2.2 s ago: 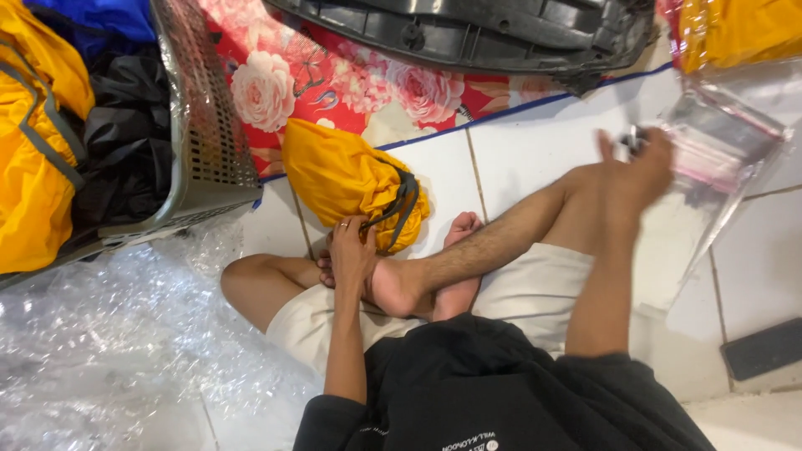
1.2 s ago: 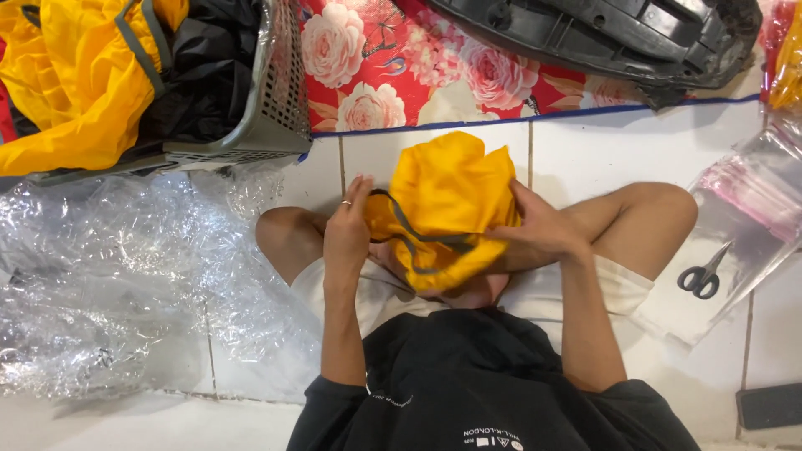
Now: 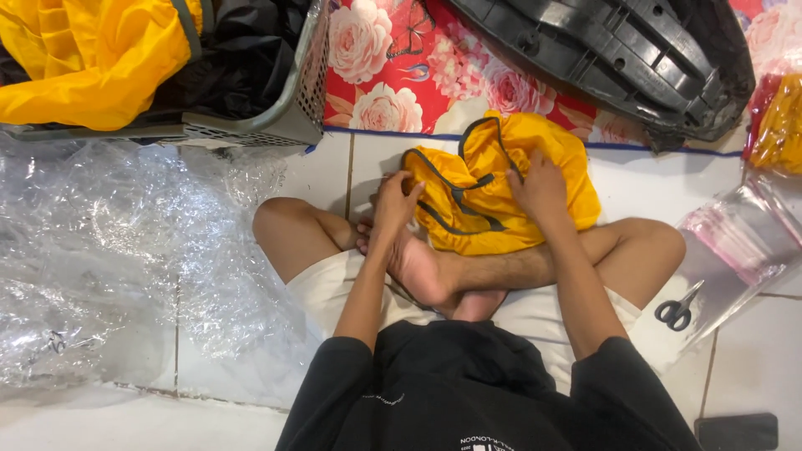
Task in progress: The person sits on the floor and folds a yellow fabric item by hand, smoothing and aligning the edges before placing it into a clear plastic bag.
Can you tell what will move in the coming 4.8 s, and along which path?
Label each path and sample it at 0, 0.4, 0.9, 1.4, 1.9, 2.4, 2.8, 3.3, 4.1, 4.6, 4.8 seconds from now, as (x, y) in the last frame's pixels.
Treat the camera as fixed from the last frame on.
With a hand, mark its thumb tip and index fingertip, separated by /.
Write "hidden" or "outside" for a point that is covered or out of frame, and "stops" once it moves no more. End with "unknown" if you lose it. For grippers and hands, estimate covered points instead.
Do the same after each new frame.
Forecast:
yellow fabric cover with gray trim: (501, 182) (516, 148) (442, 141) (430, 156) (525, 188) (484, 172) (464, 190) (464, 185) (464, 173) (484, 143) (539, 100)
black motorcycle seat: (608, 53) (608, 53) (608, 53) (608, 53) (608, 53) (608, 53) (608, 53) outside outside stops
left hand: (421, 180)/(409, 173) (331, 178)/(341, 160) (362, 185)/(369, 180) (326, 199)/(342, 180) (300, 182)/(311, 167) (339, 215)/(348, 206) (337, 211)/(350, 212) (335, 202)/(346, 204) (337, 188)/(346, 184) (361, 152)/(335, 109) (344, 121)/(347, 72)
right hand: (513, 168)/(532, 153) (691, 128)/(692, 131) (525, 221)/(524, 204) (503, 207)/(503, 198) (731, 180)/(748, 154) (610, 247)/(610, 236) (625, 160)/(628, 153) (619, 70)/(596, 85) (591, 88)/(598, 81) (621, 177)/(623, 160) (720, 135)/(710, 100)

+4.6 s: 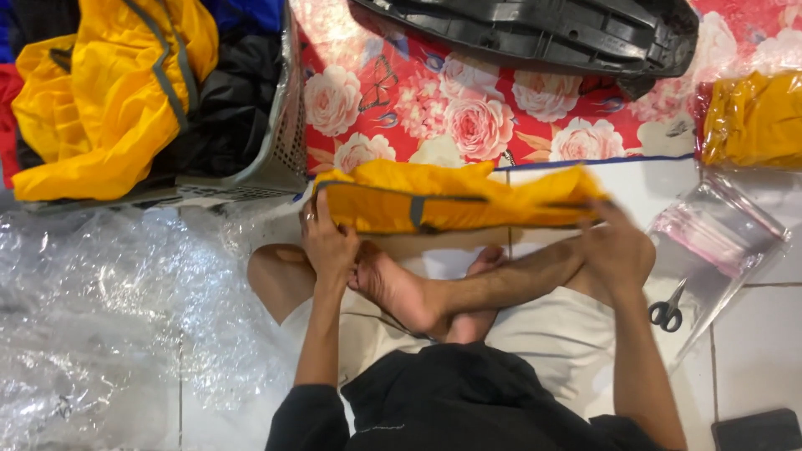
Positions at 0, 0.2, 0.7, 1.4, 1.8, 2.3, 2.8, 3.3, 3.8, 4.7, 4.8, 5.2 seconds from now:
yellow fabric cover with gray trim: (457, 200) (499, 160) (507, 147) (515, 185) (547, 88) (480, 146) (487, 153) (477, 154) (480, 153) (469, 160) (466, 162) (465, 171)
left hand: (348, 220)/(321, 187) (329, 197)/(328, 155) (327, 170)/(316, 112) (335, 209)/(353, 176) (325, 145)/(323, 112) (359, 223)/(378, 218) (349, 210)/(352, 203) (357, 221)/(362, 215) (361, 208)/(338, 201) (361, 212)/(339, 213) stops
right hand: (588, 217)/(587, 201) (666, 173)/(650, 144) (695, 169)/(652, 148) (668, 195)/(667, 151) (738, 108)/(734, 117) (589, 203)/(586, 195) (622, 188)/(618, 170) (605, 200)/(596, 194) (593, 187)/(604, 184) (469, 224)/(467, 208) (432, 230)/(427, 213) (413, 221)/(414, 209)

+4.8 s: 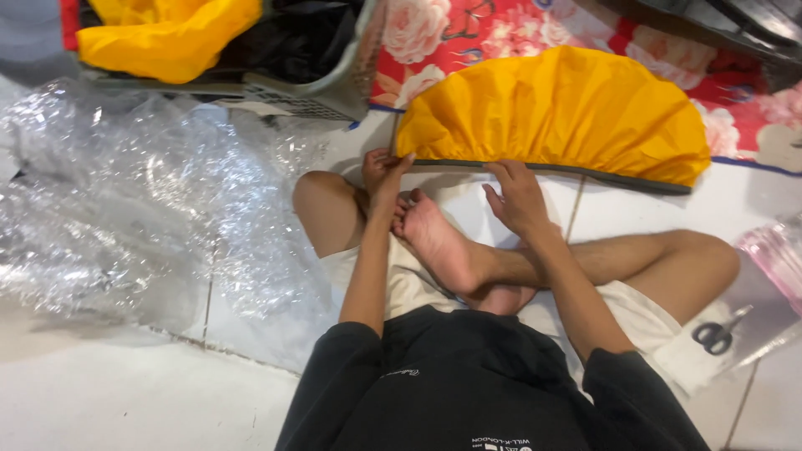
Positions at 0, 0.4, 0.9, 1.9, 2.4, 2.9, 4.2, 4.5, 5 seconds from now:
yellow fabric cover with gray trim: (551, 116) (546, 127) (550, 128) (560, 133) (557, 133) (557, 131) (546, 137) (543, 130) (543, 127)
left hand: (412, 151)/(389, 148) (409, 148)/(393, 151) (411, 148)/(398, 150) (412, 158)/(397, 152) (426, 158)/(418, 167) (440, 163)/(414, 155) (455, 162)/(424, 170) (454, 164)/(408, 152) (472, 166)/(474, 159)
right hand: (489, 185)/(490, 166) (469, 172)/(473, 158) (470, 161)/(477, 156) (474, 165)/(478, 161) (474, 166)/(478, 163) (467, 164)/(477, 163) (540, 193)/(543, 172) (538, 185)/(541, 164) (539, 168)/(541, 167)

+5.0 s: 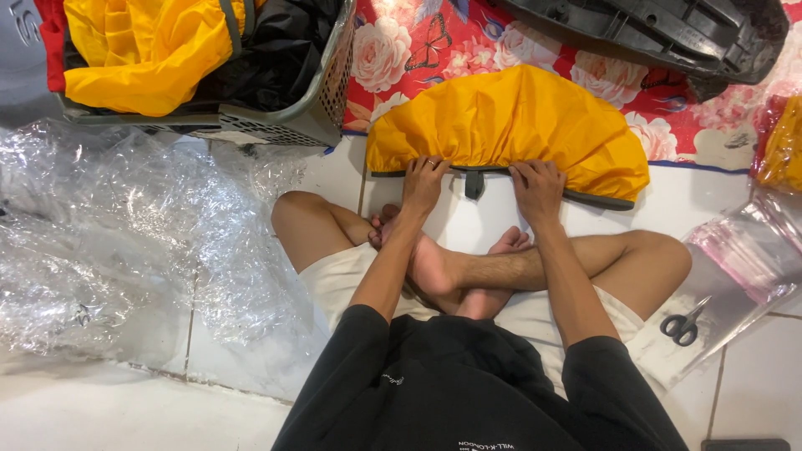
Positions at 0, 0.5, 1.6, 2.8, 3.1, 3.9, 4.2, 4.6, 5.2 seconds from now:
left hand: (448, 171)/(450, 164) (445, 167)/(445, 168) (472, 187)/(461, 176) (472, 188)/(463, 179) (467, 186)/(459, 179) (453, 178)/(442, 180) (474, 189)/(464, 174) (463, 187)/(456, 170) (477, 182)/(453, 166)
right hand: (510, 168)/(513, 168) (515, 174)/(514, 170) (469, 167)/(476, 159) (466, 161)/(473, 157) (465, 161)/(473, 157) (466, 158)/(473, 156) (468, 158)/(473, 155) (477, 169)/(477, 157) (492, 166)/(483, 160)

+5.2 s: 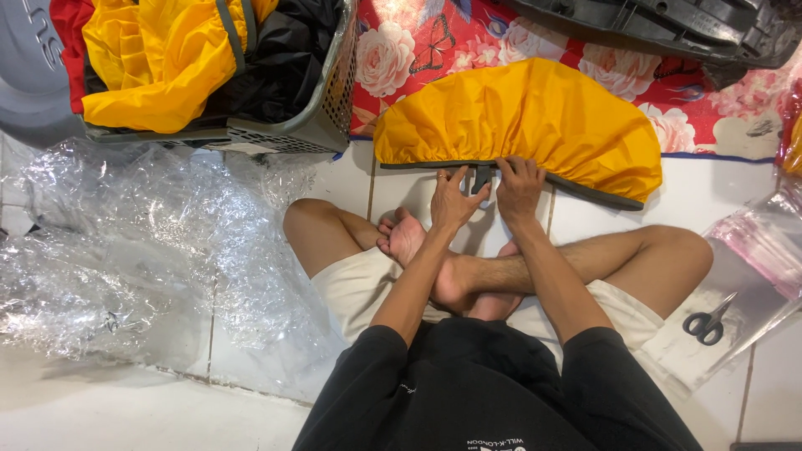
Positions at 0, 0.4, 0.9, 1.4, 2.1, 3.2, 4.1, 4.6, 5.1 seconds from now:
left hand: (490, 186)/(464, 169) (482, 184)/(464, 167) (477, 191)/(461, 175) (394, 160)/(371, 132) (502, 188)/(503, 155) (493, 185)/(492, 152) (488, 179)/(497, 156) (469, 173)/(448, 141) (451, 126)/(407, 102)
right hand: (505, 167)/(496, 162) (507, 171)/(497, 166) (484, 165)/(495, 165) (485, 168)/(495, 168) (507, 172)/(504, 170) (636, 187)/(644, 173) (636, 182)/(656, 168) (600, 219)/(616, 203) (594, 218)/(608, 206)

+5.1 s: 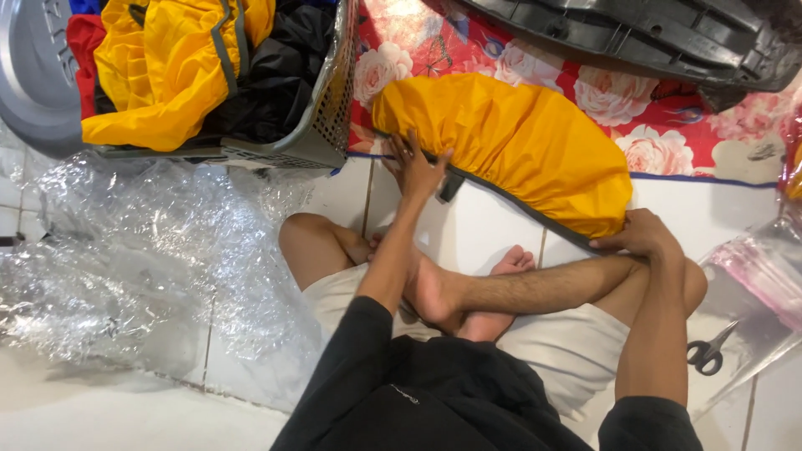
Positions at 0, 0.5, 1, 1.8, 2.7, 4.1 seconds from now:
yellow fabric cover with gray trim: (504, 147) (489, 113) (501, 111) (472, 119) (483, 118) (484, 118)
left hand: (451, 151)/(409, 127) (449, 116)/(429, 84) (450, 108)/(403, 68) (448, 200)/(457, 188) (469, 235)/(472, 215) (452, 191)/(439, 198)
right hand: (590, 247)/(606, 234) (519, 226)/(532, 218) (554, 222)/(577, 206) (529, 226)/(523, 207) (512, 199)/(512, 178) (526, 197)/(513, 184)

